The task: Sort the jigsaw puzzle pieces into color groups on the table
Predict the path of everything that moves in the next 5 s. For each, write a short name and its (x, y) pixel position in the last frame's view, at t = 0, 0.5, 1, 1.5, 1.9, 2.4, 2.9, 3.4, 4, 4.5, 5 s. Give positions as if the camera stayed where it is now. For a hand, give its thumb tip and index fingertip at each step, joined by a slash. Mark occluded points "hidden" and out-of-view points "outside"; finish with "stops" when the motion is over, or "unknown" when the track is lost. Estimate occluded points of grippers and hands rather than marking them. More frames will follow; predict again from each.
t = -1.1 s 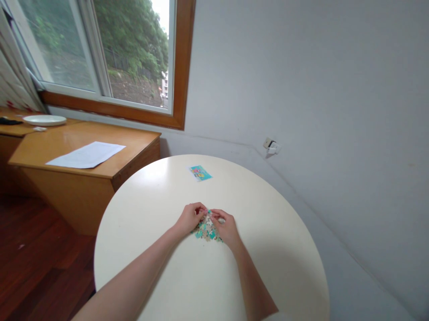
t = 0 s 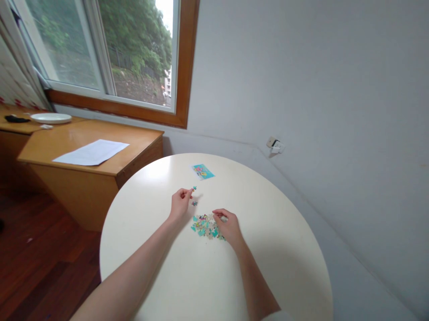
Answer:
teal patterned puzzle piece: (194, 188) (193, 198) stops
left hand: (193, 189)/(192, 195) (190, 197)/(189, 201) (188, 199)/(188, 203) (187, 198)/(187, 203) (188, 199)/(187, 204) stops
right hand: (214, 216)/(211, 214) (214, 216)/(211, 214) (214, 216)/(211, 215) (214, 216)/(210, 215) (214, 216)/(210, 215) (214, 216)/(211, 215) (214, 216)/(211, 216) (215, 216)/(211, 215) (212, 225)/(204, 216) (208, 223)/(205, 218) (217, 223)/(208, 226)

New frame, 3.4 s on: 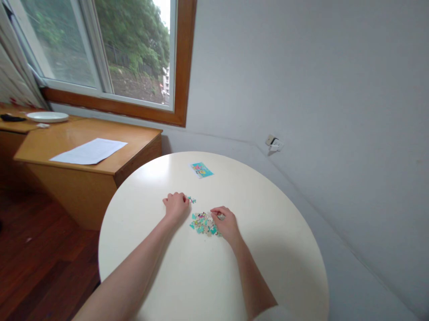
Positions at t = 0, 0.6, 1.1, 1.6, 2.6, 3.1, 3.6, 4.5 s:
green and red puzzle piece: hidden hidden hidden hidden hidden (206, 219) (209, 214) (209, 209)
left hand: (186, 199)/(186, 204) (187, 199)/(187, 204) (187, 199)/(187, 204) (186, 199)/(187, 204) (187, 199)/(187, 204) (187, 198)/(187, 204) (196, 196)/(196, 202) (206, 208)/(209, 208)
right hand: (213, 214)/(209, 213) (211, 223)/(203, 214) (207, 221)/(203, 215) (215, 221)/(206, 223) (207, 221)/(204, 216) (208, 220)/(205, 216) (210, 217)/(208, 212) (210, 214)/(208, 209)

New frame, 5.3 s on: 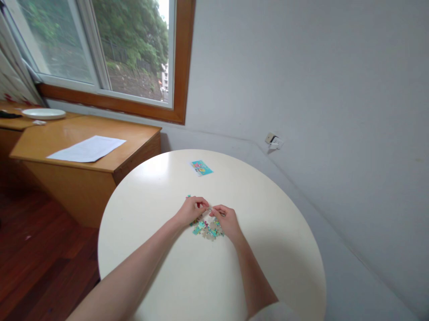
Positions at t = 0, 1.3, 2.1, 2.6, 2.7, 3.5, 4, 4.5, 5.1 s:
green and red puzzle piece: (210, 208) (183, 193) stops
blue and pink puzzle piece: hidden hidden hidden hidden hidden hidden (205, 225) (224, 202) (234, 201)
left hand: (206, 208)/(209, 209) (182, 192)/(183, 195) (181, 194)/(182, 198) (181, 193)/(182, 196) (180, 193)/(182, 196) (178, 190)/(180, 191) (182, 192)/(181, 195) (183, 190)/(182, 196) (211, 205)/(210, 207)
right hand: (211, 209)/(210, 212) (211, 209)/(210, 213) (210, 210)/(209, 214) (210, 210)/(209, 214) (210, 210)/(209, 214) (209, 215)/(207, 216) (205, 227)/(206, 225) (223, 203)/(225, 201) (234, 200)/(236, 202)

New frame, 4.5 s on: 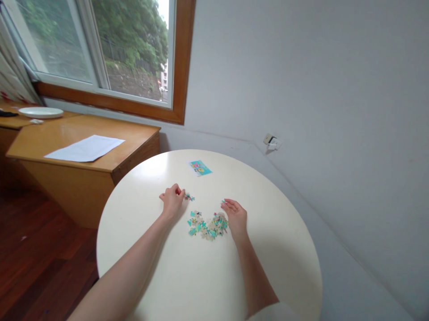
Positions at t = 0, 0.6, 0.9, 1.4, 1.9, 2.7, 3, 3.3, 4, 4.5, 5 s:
blue and pink puzzle piece: (223, 202) (232, 201) (228, 202) (222, 205) (213, 206) (182, 201) (182, 201) (182, 201) (182, 202) (182, 202) hidden
left hand: (182, 191)/(181, 196) (210, 205)/(209, 207) (219, 217)/(221, 219) (215, 209)/(212, 215) (212, 208)/(212, 210) (183, 200)/(179, 204) (181, 200)/(179, 204) (181, 200)/(179, 203) (178, 190)/(178, 193) (177, 185)/(177, 187) (188, 192)/(188, 195)
right hand: (221, 203)/(224, 201) (232, 200)/(234, 202) (226, 200)/(229, 203) (220, 203)/(223, 206) (213, 206)/(215, 207) (214, 206)/(214, 208) (214, 206)/(214, 208) (214, 206)/(213, 208) (214, 214)/(214, 214) stops

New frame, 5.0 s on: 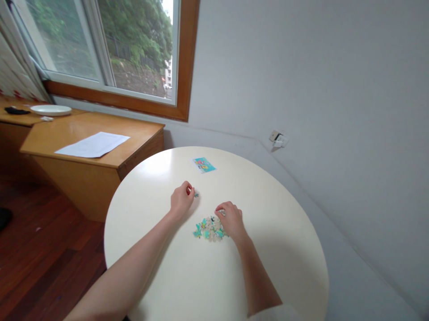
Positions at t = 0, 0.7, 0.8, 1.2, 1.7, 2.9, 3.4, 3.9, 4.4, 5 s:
turquoise puzzle piece: hidden (218, 213) (217, 212) (217, 206) (213, 205) (209, 196) (199, 183) (197, 183) (193, 184) (194, 191)
left hand: (192, 188)/(192, 191) (193, 190)/(192, 192) (193, 190)/(192, 193) (198, 193)/(199, 195) (210, 208)/(211, 200) (206, 197)/(209, 194) (197, 186)/(197, 182) (196, 184)/(195, 181) (195, 183)/(191, 182) (196, 191)/(195, 192)
right hand: (217, 212)/(216, 212) (217, 213)/(215, 212) (217, 212)/(215, 212) (219, 204)/(215, 200) stops

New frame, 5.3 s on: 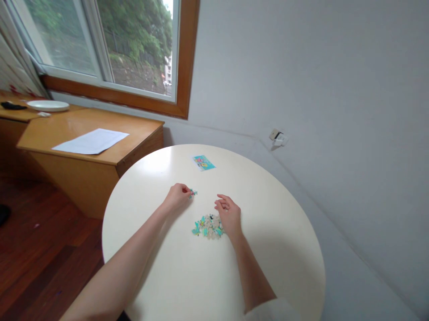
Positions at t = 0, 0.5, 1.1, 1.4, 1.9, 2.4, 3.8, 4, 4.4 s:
yellow-green puzzle piece: hidden (202, 223) (202, 223) (202, 223) (201, 222) (203, 221) (208, 201) stops
left hand: (192, 192)/(191, 196) (190, 196)/(191, 197) (189, 196)/(190, 196) (190, 196)/(190, 197) (188, 189)/(189, 190) (187, 187)/(188, 190) (209, 202)/(207, 201) stops
right hand: (217, 201)/(216, 196) (216, 201)/(216, 196) (216, 201)/(215, 196) (215, 201)/(213, 199) (199, 227)/(199, 220) (203, 223)/(201, 221) (210, 204)/(208, 203) stops

